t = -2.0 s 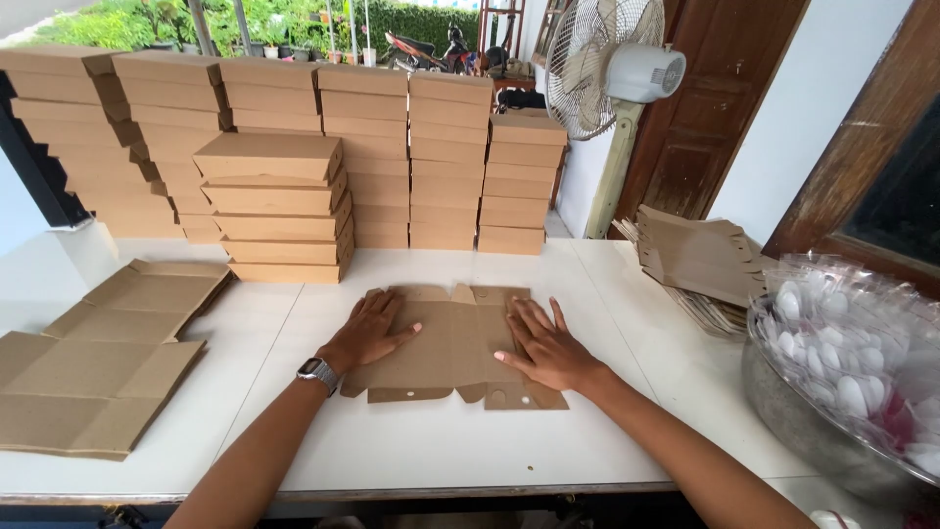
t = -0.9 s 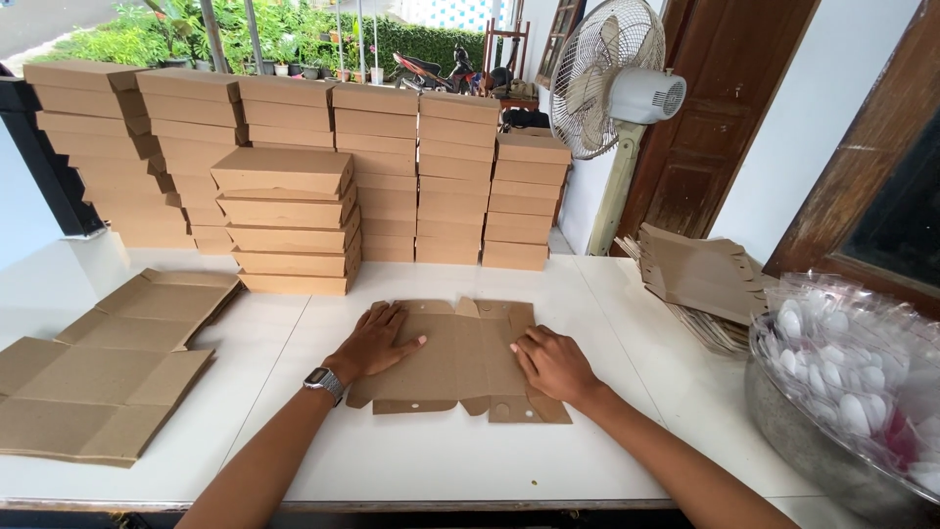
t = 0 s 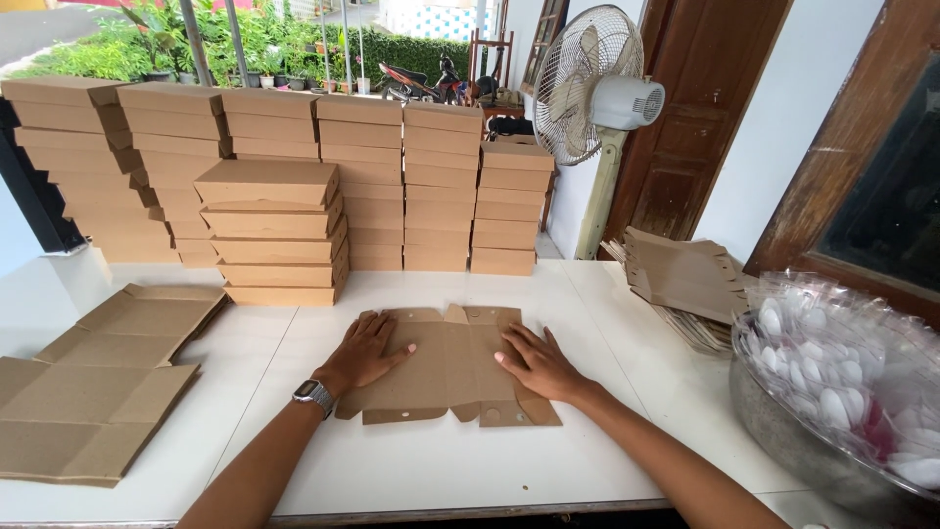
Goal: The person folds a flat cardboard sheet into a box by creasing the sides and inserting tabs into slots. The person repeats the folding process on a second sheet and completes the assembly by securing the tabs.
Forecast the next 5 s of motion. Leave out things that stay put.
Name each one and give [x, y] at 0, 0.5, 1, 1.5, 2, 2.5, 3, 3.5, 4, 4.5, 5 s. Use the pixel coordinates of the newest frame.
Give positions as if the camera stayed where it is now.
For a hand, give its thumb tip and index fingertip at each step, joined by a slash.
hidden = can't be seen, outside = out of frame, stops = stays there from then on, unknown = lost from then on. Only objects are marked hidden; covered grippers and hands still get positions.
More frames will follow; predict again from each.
flat brown cardboard box blank: [451, 364] [452, 366] [449, 363] [455, 358] [449, 356] [449, 360] [431, 367] [428, 369] [437, 375] stops
left hand: [414, 347]/[398, 323] [414, 347]/[398, 323] [409, 351]/[414, 336] [421, 360]/[415, 334] [421, 358]/[427, 341] [427, 363]/[434, 344] [395, 312]/[394, 296] [431, 367]/[422, 333] [442, 378]/[432, 340] stops
right hand: [497, 357]/[503, 337] [489, 369]/[511, 335] [540, 330]/[537, 322] [556, 316]/[546, 317] [524, 326]/[504, 305] [499, 379]/[487, 321] [482, 400]/[462, 368] [473, 401]/[460, 368] [475, 387]/[470, 371] [468, 391]/[476, 345] [469, 382]/[471, 351]

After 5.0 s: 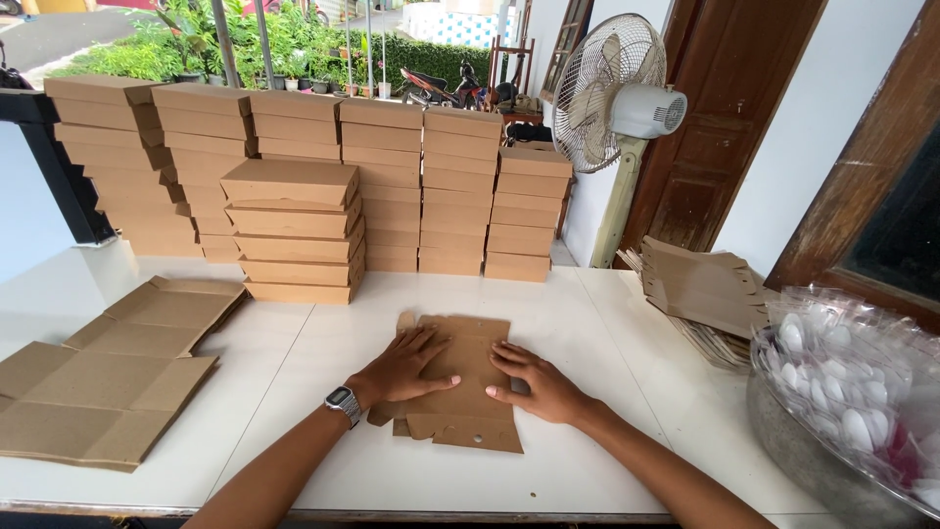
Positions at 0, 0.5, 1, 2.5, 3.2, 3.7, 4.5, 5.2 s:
left hand: [460, 382]/[450, 343] [461, 384]/[451, 343] [461, 385]/[451, 344] [460, 383]/[449, 344] [460, 385]/[449, 345] [454, 372]/[444, 342] [456, 348]/[448, 345] [443, 393]/[454, 354]
right hand: [488, 391]/[491, 359] [497, 382]/[503, 392] [501, 377]/[521, 400] [490, 407]/[488, 374] [489, 407]/[485, 370] [487, 401]/[485, 367] [516, 359]/[521, 373] [504, 388]/[498, 375]

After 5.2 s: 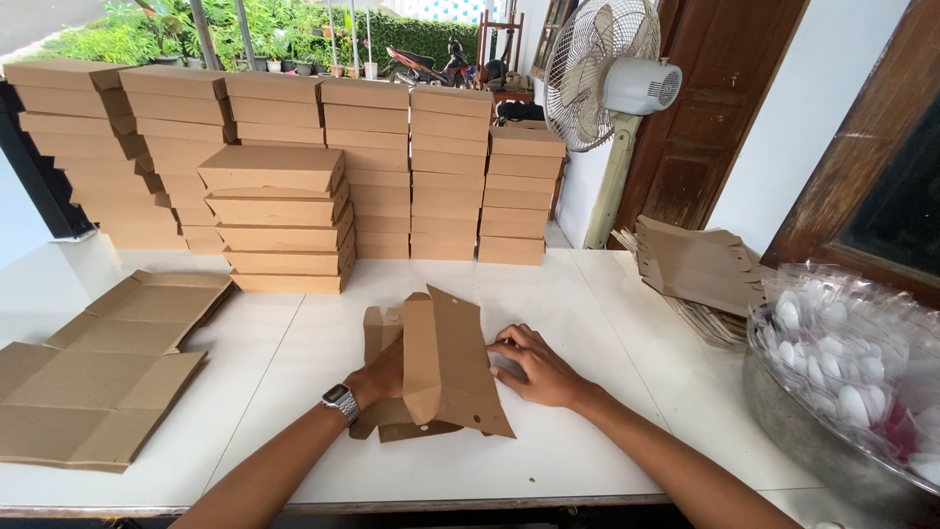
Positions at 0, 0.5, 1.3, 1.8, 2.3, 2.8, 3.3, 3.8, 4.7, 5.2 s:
flat brown cardboard box blank: [444, 363] [447, 362] [422, 364] [415, 369] [420, 372] [419, 372] [421, 371] [420, 371] [436, 355] [436, 354]
left hand: [433, 376]/[443, 337] [381, 379]/[395, 343] [384, 342]/[405, 312] [355, 301]/[366, 275] [462, 375]/[459, 336] [465, 377]/[462, 335] [463, 372]/[457, 333] [433, 336]/[422, 318] [405, 265]/[425, 291] [412, 289]/[416, 274]
right hand: [493, 370]/[487, 357] [506, 358]/[500, 356] [473, 388]/[465, 347] [467, 389]/[464, 362] [466, 395]/[460, 355] [464, 418]/[470, 353] [464, 399]/[469, 351] [470, 379]/[477, 353] [472, 377]/[475, 336] [477, 363]/[479, 338]

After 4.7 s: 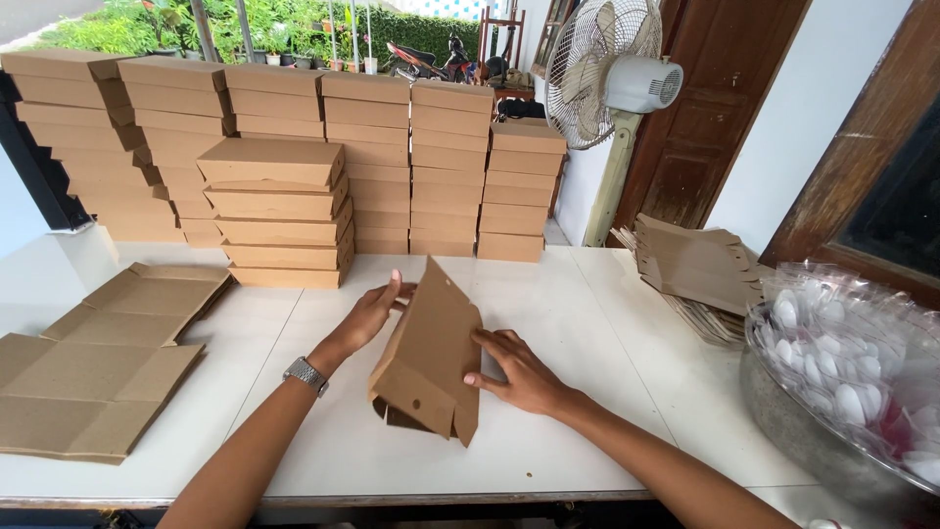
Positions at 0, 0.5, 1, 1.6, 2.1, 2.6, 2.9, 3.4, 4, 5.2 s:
flat brown cardboard box blank: [432, 354] [432, 353] [461, 364] [466, 347] [463, 384] [476, 366] stops
left hand: [402, 263]/[422, 289] [408, 287]/[413, 272] [465, 374]/[472, 341] [449, 346]/[438, 347] [443, 361]/[457, 351] [445, 365]/[447, 347] [442, 364]/[449, 332] stops
right hand: [468, 377]/[472, 335] [473, 363]/[476, 337] [538, 297]/[521, 298] [594, 281]/[565, 293] [561, 325]/[560, 327] [583, 329]/[588, 336] [563, 333]/[561, 334] [545, 340]/[528, 330] [515, 336]/[520, 322] [501, 347]/[504, 320]

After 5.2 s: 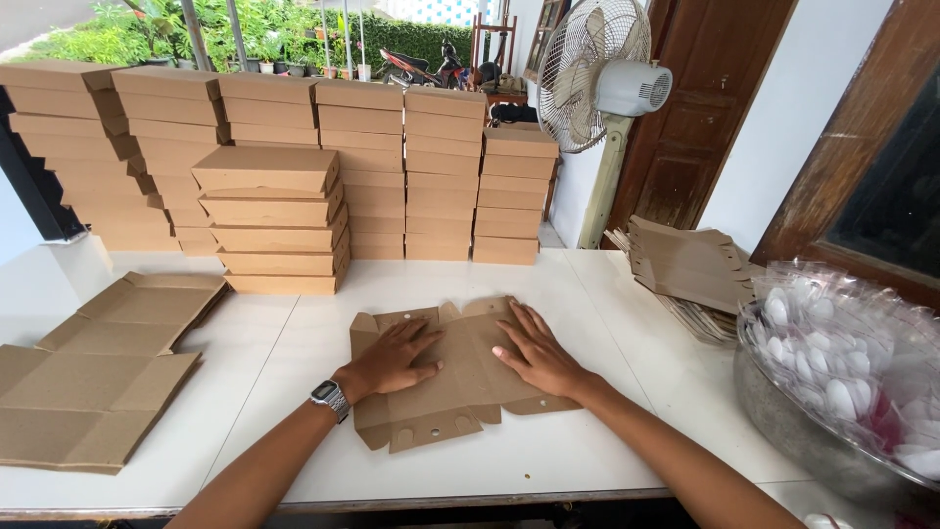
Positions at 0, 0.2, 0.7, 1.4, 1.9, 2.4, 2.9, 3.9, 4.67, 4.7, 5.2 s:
flat brown cardboard box blank: [466, 370] [466, 371] [461, 369] [440, 351] stops
left hand: [438, 368]/[441, 336] [438, 369]/[442, 335] [446, 362]/[442, 334] [421, 351]/[419, 324] [421, 351]/[418, 324] [419, 352]/[418, 324] [421, 350]/[418, 323] [443, 360]/[451, 355] [475, 391]/[473, 374] [475, 389]/[473, 374] [473, 383]/[479, 359]
right hand: [495, 351]/[498, 324] [488, 353]/[499, 322] [535, 317]/[514, 316] [537, 358]/[532, 350] [555, 382]/[530, 367] [554, 392]/[529, 365] [539, 373]/[530, 355] [538, 356]/[538, 357] [525, 389]/[521, 362] [526, 386]/[522, 362] [527, 375]/[516, 372]

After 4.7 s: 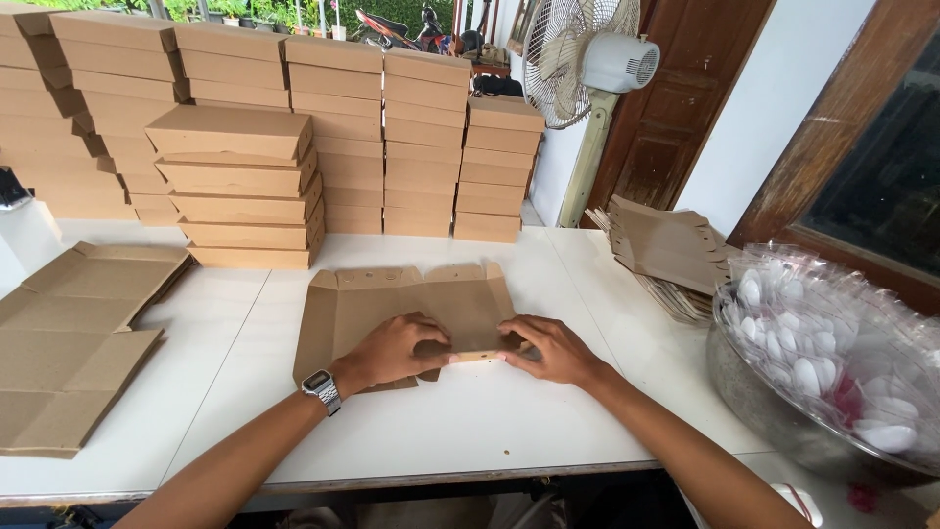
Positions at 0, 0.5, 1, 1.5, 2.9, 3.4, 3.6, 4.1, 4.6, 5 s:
left hand: [452, 361]/[450, 347] [451, 356]/[456, 332] [449, 354]/[461, 348] [449, 354]/[458, 349] [447, 372]/[460, 363] [448, 392]/[464, 357] [452, 377]/[460, 345] [446, 356]/[444, 344] [442, 361]/[442, 346] [438, 360]/[445, 341]
right hand: [503, 358]/[499, 334] [504, 347]/[494, 344] [500, 356]/[492, 348] [509, 337]/[511, 337] [480, 379]/[489, 362] [477, 380]/[485, 366] stops

